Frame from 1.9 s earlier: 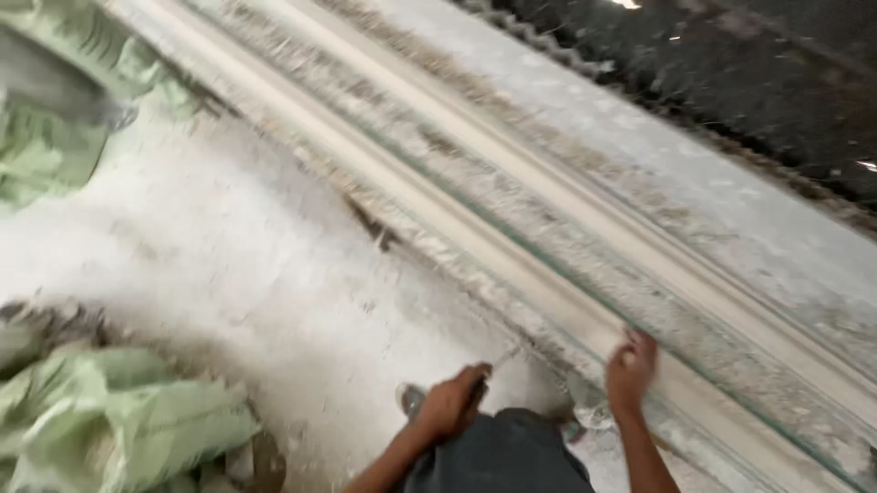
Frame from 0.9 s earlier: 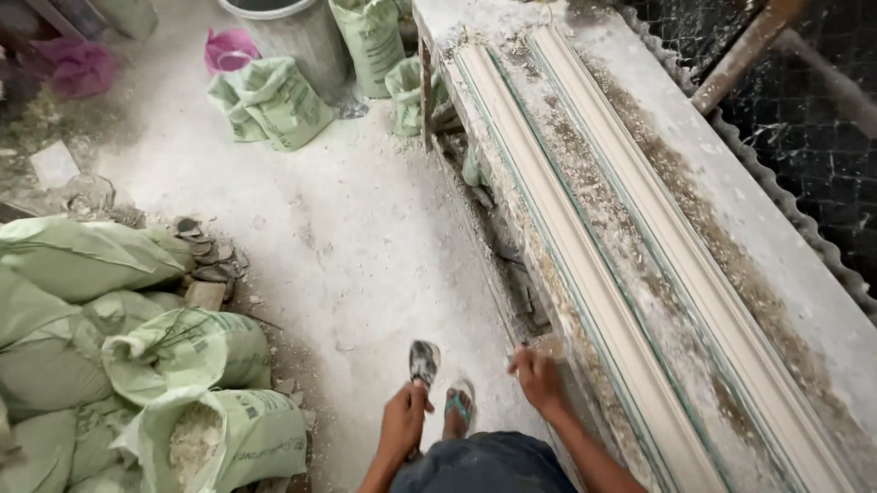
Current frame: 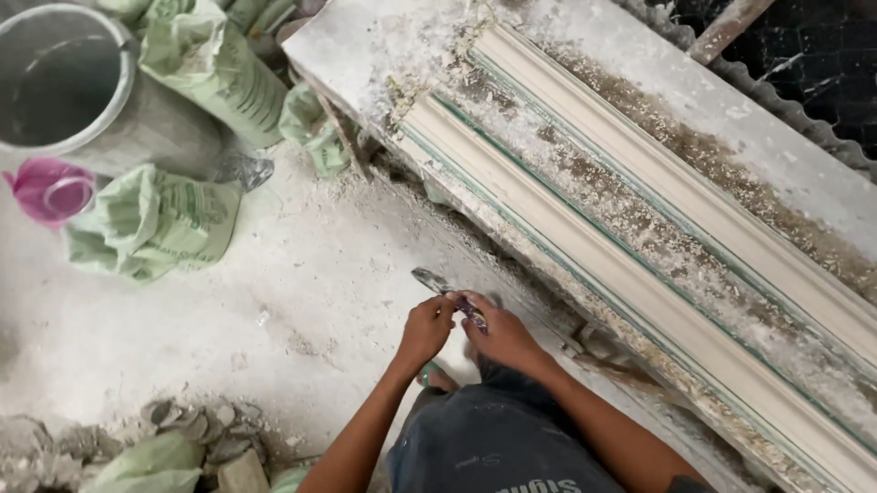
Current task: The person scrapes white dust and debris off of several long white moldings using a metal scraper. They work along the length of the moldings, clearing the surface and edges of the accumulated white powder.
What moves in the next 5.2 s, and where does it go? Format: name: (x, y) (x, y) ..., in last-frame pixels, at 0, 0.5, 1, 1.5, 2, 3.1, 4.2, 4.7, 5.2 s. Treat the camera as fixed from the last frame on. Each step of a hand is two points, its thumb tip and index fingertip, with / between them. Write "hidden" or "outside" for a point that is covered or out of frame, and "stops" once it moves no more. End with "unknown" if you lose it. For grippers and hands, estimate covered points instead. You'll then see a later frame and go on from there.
small metal scraper: (447, 293) (450, 200) (438, 183) (420, 173) (388, 145) (402, 157) (424, 151) (380, 118) (366, 136)
left hand: (450, 300)/(455, 308) (427, 203)/(421, 175) (421, 179)/(421, 170) (403, 168)/(403, 161) (373, 164)/(374, 154) (386, 174)/(388, 158) (414, 180)/(423, 182) (358, 106)/(375, 106) (338, 122)/(362, 132)
right hand: (463, 324)/(465, 291) (455, 217)/(455, 198) (437, 194)/(442, 181) (416, 181)/(425, 171) (387, 160)/(391, 149) (404, 164)/(410, 155) (405, 210)/(425, 177) (451, 239)/(485, 269) (426, 211)/(461, 237)

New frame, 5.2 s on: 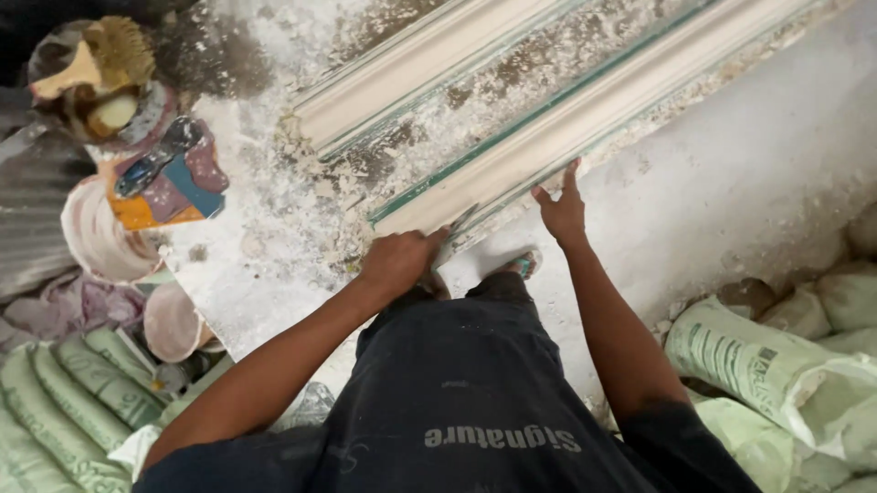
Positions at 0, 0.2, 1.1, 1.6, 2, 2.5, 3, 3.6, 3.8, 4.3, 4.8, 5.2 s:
small metal scraper: (452, 229) (413, 263) (515, 212) (513, 211) (476, 246) (544, 188) (578, 153) (625, 114) (599, 138) (650, 94) (674, 82) (660, 104)
left hand: (426, 257)/(443, 231) (393, 287)/(406, 262) (487, 232)/(504, 208) (493, 233)/(499, 213) (460, 264)/(466, 246) (529, 199)/(531, 186) (561, 160)/(561, 156) (608, 130)/(605, 117) (582, 156)/(582, 141) (631, 111)/(630, 99) (654, 99)/(650, 87) (644, 119)/(644, 107)
right hand: (533, 188)/(578, 158) (536, 191)/(590, 161) (532, 202)/(578, 167) (529, 208)/(575, 174) (530, 209)/(576, 176) (532, 204)/(578, 169) (531, 206)/(573, 169) (640, 141)/(659, 115) (623, 127)/(655, 98) (623, 123)/(652, 99) (623, 131)/(645, 113) (633, 132)/(660, 109)

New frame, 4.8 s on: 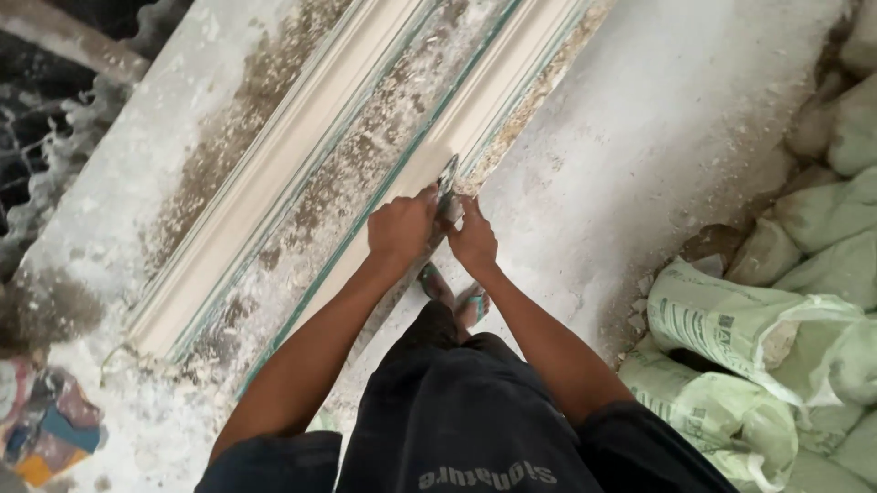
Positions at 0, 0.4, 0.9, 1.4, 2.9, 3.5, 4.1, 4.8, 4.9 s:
small metal scraper: (445, 182) (437, 208) (445, 206) (561, 46) (584, 20) (587, 22) (578, 20) outside outside
left hand: (428, 208)/(427, 192) (421, 233)/(425, 215) (429, 235)/(432, 214) (531, 81)/(539, 56) (567, 54)/(577, 26) (567, 54)/(572, 30) (565, 46)/(561, 34) (552, 41)/outside (568, 43)/outside
right hand: (443, 219)/(465, 190) (447, 223)/(469, 188) (499, 209)/(499, 196) (576, 123)/(590, 139) (607, 34)/outside (597, 37)/outside (591, 42)/(624, 4) outside outside

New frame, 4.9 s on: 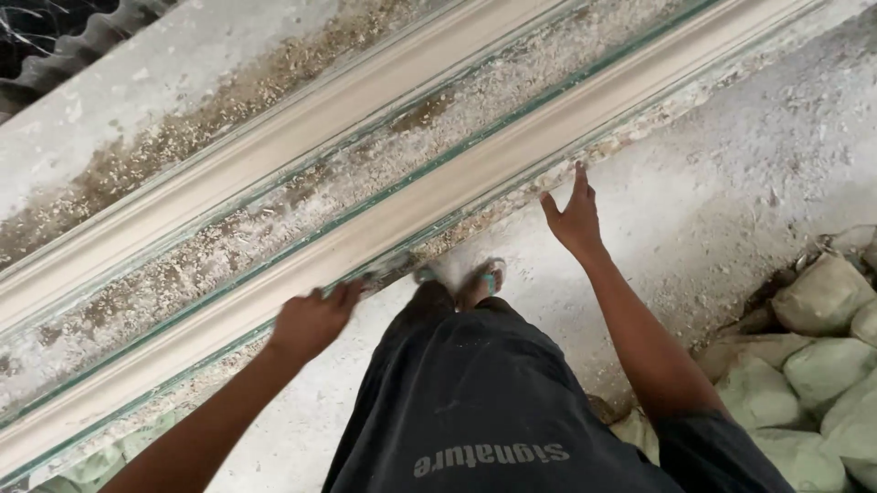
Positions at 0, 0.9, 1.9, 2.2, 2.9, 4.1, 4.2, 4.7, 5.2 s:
small metal scraper: (384, 273) (496, 203) (493, 224) (498, 229) (518, 227) (609, 171) (628, 160) (626, 168) (637, 157)
left hand: (339, 310)/(357, 275) (477, 229)/(485, 204) (468, 250)/(478, 229) (477, 249)/(483, 229) (471, 260)/(490, 230) (582, 206)/(589, 177) (605, 194)/(605, 167) (601, 195)/(610, 170) (620, 178)/(616, 158)
right hand: (543, 195)/(578, 165) (535, 195)/(580, 156) (548, 205)/(588, 160) (548, 209)/(589, 165) (699, 201)/(699, 213) (700, 98)/(749, 67) (698, 104)/(746, 74) (692, 110)/(734, 80) (693, 110)/(739, 80)

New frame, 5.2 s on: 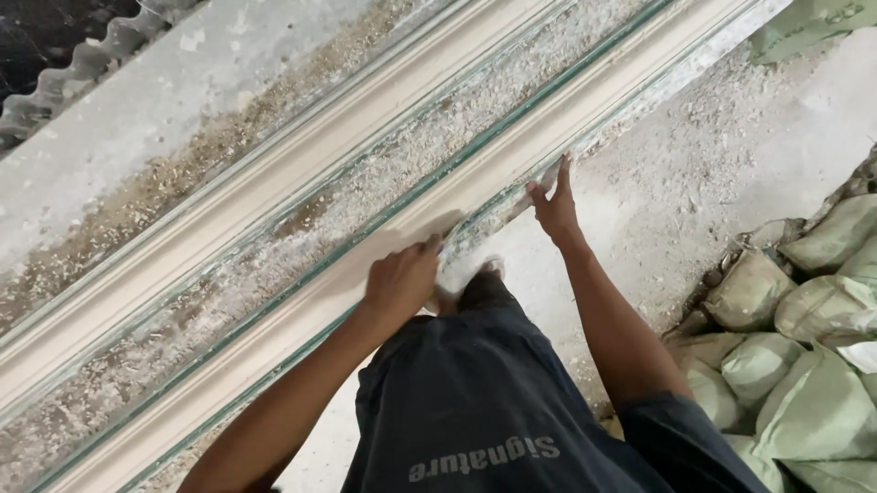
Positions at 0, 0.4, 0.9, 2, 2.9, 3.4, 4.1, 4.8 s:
small metal scraper: (451, 242) (544, 184) (537, 190) (579, 147) (604, 100) (552, 177) (644, 113) (585, 142)
left hand: (433, 265)/(434, 242) (517, 203)/(516, 204) (514, 206)/(512, 204) (565, 171)/(560, 165) (596, 114)/(590, 109) (521, 209)/(535, 180) (624, 151)/(627, 134) (573, 165)/(568, 141)
right hand: (529, 181)/(567, 152) (537, 197)/(567, 155) (530, 201)/(568, 168) (538, 205)/(568, 168) (651, 98)/(700, 60) (658, 93)/(713, 51) (661, 100)/(706, 70) (658, 101)/(697, 72)

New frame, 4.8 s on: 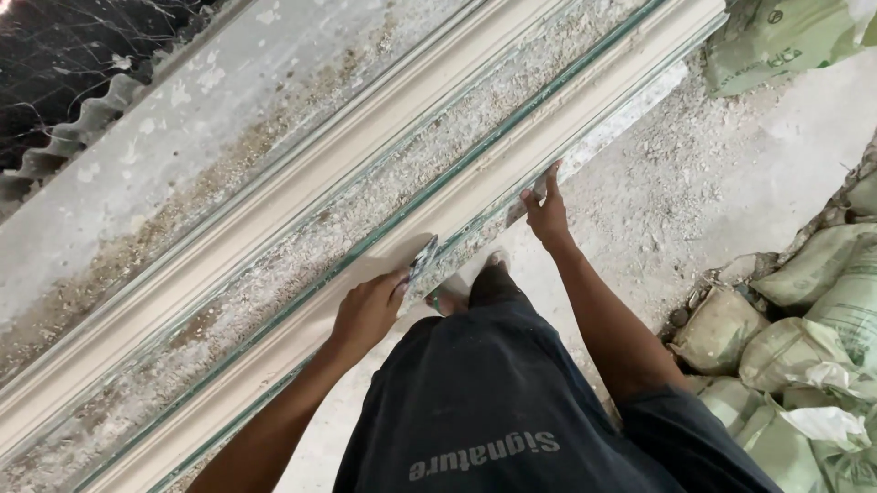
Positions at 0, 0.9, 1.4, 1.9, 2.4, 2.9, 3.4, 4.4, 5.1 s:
small metal scraper: (419, 262) (488, 205) (472, 225) (491, 210) (499, 205) (494, 209) (506, 212) (518, 181) (516, 198)
left hand: (405, 287)/(406, 260) (474, 217)/(479, 211) (454, 238)/(454, 237) (469, 218)/(481, 219) (487, 227)/(491, 213) (479, 234)/(482, 218) (487, 228)/(486, 229) (501, 184)/(497, 187) (503, 209)/(497, 213)
right hand: (524, 192)/(560, 161) (520, 198)/(555, 166) (518, 199)/(551, 167) (513, 203)/(546, 171) (515, 205)/(546, 173) (510, 209)/(538, 177) (508, 210)/(533, 179) (511, 216)/(530, 182) (536, 205)/(559, 171)

